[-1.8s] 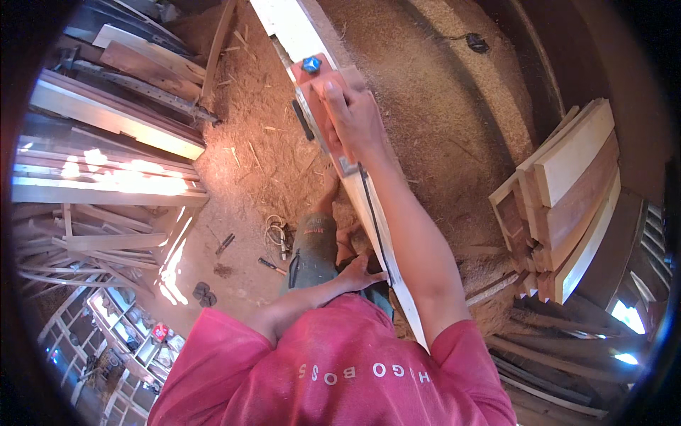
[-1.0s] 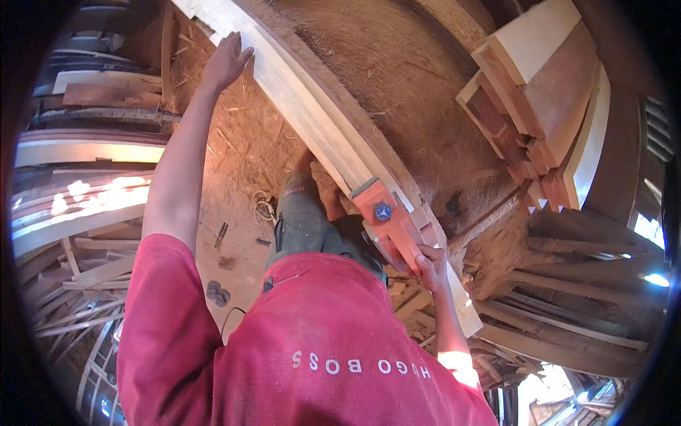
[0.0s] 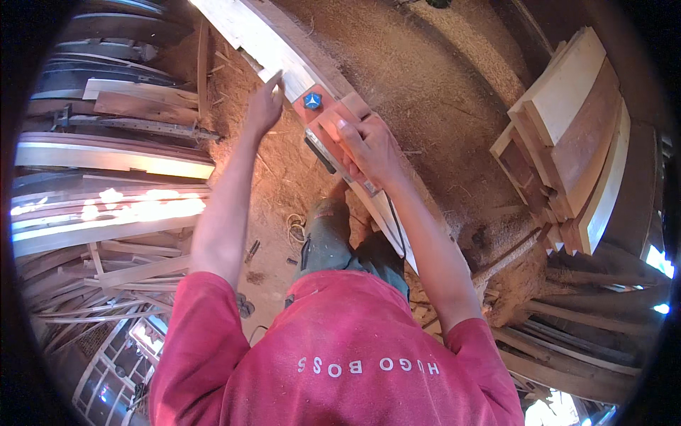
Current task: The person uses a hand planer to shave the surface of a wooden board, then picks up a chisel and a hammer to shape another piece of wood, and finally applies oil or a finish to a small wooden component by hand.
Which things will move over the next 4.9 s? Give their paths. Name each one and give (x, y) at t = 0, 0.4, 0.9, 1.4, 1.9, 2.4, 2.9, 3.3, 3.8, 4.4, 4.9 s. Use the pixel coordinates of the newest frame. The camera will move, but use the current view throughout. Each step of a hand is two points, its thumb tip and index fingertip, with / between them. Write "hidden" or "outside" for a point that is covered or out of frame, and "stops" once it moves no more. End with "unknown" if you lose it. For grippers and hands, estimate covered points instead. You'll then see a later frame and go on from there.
orange electric hand planer: (338, 133) (334, 124) (294, 80) (389, 121) (425, 362) (386, 358) (368, 367) (373, 380) (307, 333) (332, 315) (397, 311)
short pale wooden board: (322, 133) (322, 133) (322, 133) (322, 133) (375, 172) (399, 236) (526, 188) (579, 156) (589, 187) stops
left hand: (281, 89)/(279, 73) (387, 226)/(368, 198) (388, 232)/(369, 202) (320, 185)/(313, 160) (339, 170)/(371, 143) (381, 215)/(367, 214) (507, 194)/(538, 169) (565, 165)/(581, 149) (490, 258)/(509, 251) (480, 309)/(495, 304) (484, 311)/(499, 305)
right hand: (346, 128)/(350, 150) (341, 120)/(347, 148) (298, 67)/(305, 89) (395, 142)/(407, 116) (439, 371)/(444, 368) (390, 368)/(384, 366) (376, 378)/(373, 373) (375, 392)/(370, 389) (307, 343)/(303, 340) (322, 306)/(318, 309) (393, 305)/(389, 306)

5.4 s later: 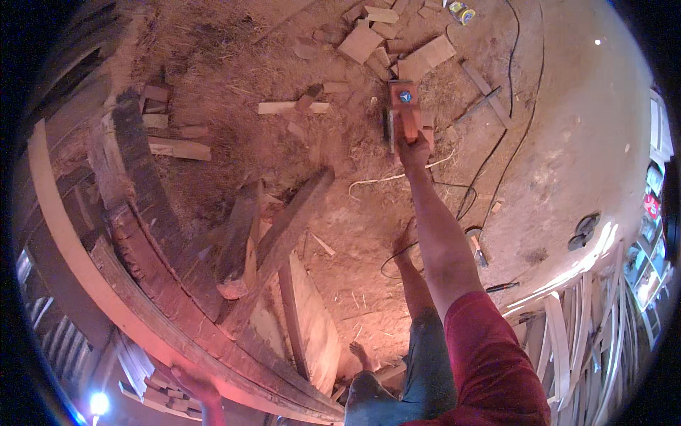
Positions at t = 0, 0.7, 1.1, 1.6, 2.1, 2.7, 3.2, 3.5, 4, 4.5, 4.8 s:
orange electric hand planer: (405, 117) (391, 134) stops
left hand: (182, 372)/(153, 356) (176, 356)/(144, 343) (183, 345)/(149, 332) (575, 219)/(544, 168) (599, 25)/(582, 7) unknown
right hand: (396, 133)/(406, 130) (410, 223)/(426, 208) (509, 309)/(513, 304) (652, 247)/(650, 237) (651, 193)/(646, 198) unknown

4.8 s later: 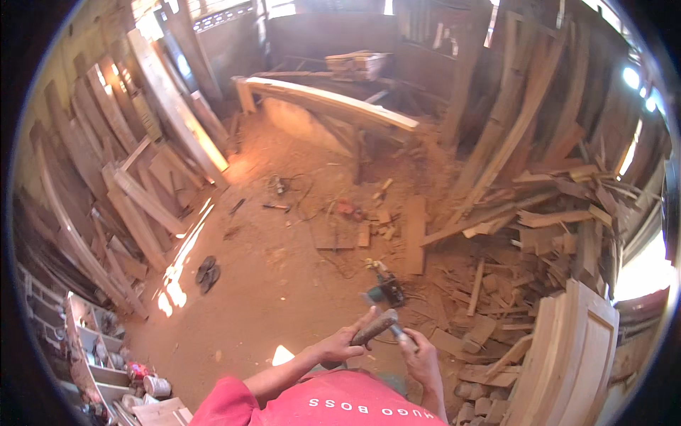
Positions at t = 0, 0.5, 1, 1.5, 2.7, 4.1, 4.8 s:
hatchet-style hammer with steel head: (364, 334) (230, 288) (194, 190) (205, 137) (248, 90) (227, 110) (228, 100)
wooden-handled chisel: (398, 332) (224, 270) (192, 184) hidden (211, 101) (272, 86) (276, 87)
left hand: (364, 353)/(373, 312) (228, 285)/(241, 284) (186, 191)/(200, 195) (213, 146)/(213, 155) (213, 105)/(212, 106) (265, 90)/(276, 87) (270, 89)/(280, 88)
right hand: (406, 344)/(410, 329) (244, 290)/(235, 272) (215, 176)/(217, 182) (209, 136)/(210, 134) (244, 94)/(247, 93) (224, 107)/(222, 109) (228, 99)/(227, 100)

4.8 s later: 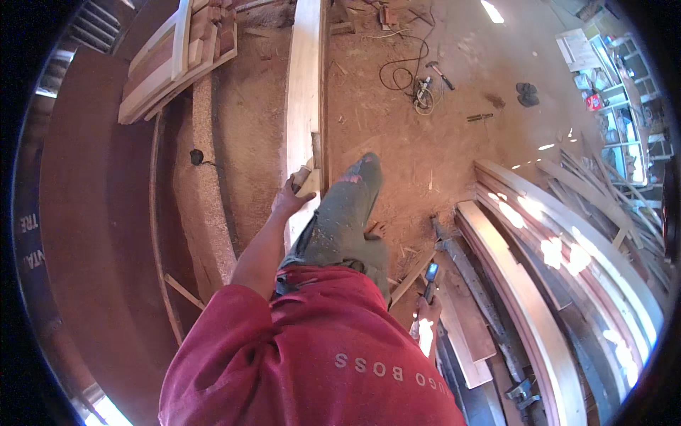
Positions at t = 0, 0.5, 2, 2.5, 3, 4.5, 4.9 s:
hatchet-style hammer with steel head: (430, 285) (416, 261) (319, 250) (320, 249) (338, 199) (343, 146) (346, 151)
wooden-handled chisel: (301, 178) (263, 143) (300, 130) (302, 131) (307, 134) stops
left hand: (316, 194)/(293, 173) (277, 153)/(270, 145) (316, 134)/(312, 132) (318, 136)/(313, 138) (321, 140)/(318, 139) stops
right hand: (424, 298)/(423, 300) (400, 266)/(403, 269) (309, 269)/(324, 265) (310, 269)/(324, 263) (320, 225)/(338, 217) (317, 169)/(334, 152) (320, 177)/(336, 161)

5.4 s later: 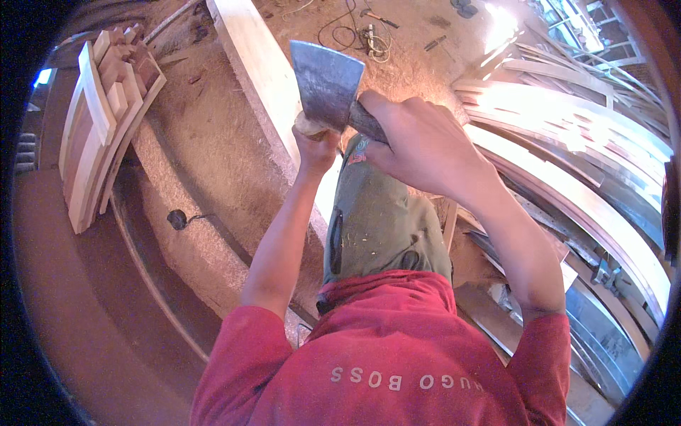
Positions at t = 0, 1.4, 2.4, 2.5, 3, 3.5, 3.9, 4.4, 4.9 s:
hatchet-style hammer with steel head: (340, 99) (355, 101) (426, 204) (429, 207) (412, 209) (413, 209) (409, 171) (356, 90) (338, 106)
wooden-handled chisel: (313, 130) (314, 135) (304, 129) (298, 135) (291, 121) (300, 126) (314, 129) (308, 132) (318, 134)
left hand: (340, 125)/(329, 112) (340, 131)/(334, 131) (321, 123)/(314, 125) (321, 127)/(312, 129) (315, 112)/(308, 116) (324, 122)/(314, 120) (333, 128)/(319, 122) (334, 129)/(316, 119) (338, 131)/(330, 123)
right hand: (370, 147)/(373, 108) (361, 162)/(365, 122) (410, 231)/(412, 214) (413, 235)/(415, 221) (404, 237)/(407, 224) (404, 240)/(406, 223) (402, 208)/(414, 196) (367, 155)/(377, 115) (353, 160)/(362, 120)

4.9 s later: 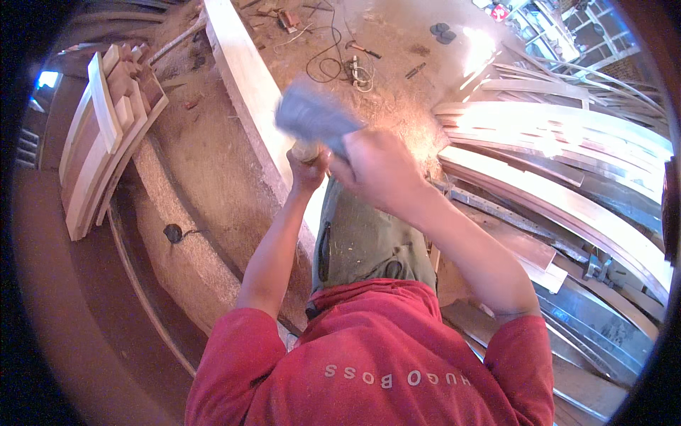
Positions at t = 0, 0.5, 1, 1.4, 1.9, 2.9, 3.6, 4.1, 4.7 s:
hatchet-style hammer with steel head: (322, 122) (404, 158) (399, 167) (392, 163) (332, 159) (293, 146) (293, 146) hidden hidden
wooden-handled chisel: (306, 153) (285, 174) (286, 141) (295, 149) (235, 168) (399, 182) (522, 75) (475, 32) (467, 121)
left hand: (324, 149)/(317, 144) (308, 166)/(303, 170) (308, 139)/(303, 140) (316, 146)/(310, 149) (186, 162)/(199, 170) (349, 196)/(373, 196) (532, 80)/(536, 61) outside (354, 53)/(347, 58)
right hand: (334, 164)/(341, 132) (400, 188)/(408, 171) (389, 195)/(397, 186) (386, 194)/(395, 188) (328, 182)/(339, 171) (434, 147)/(420, 148) (507, 83)/(507, 76) (473, 30)/(471, 36) (467, 100)/(464, 116)

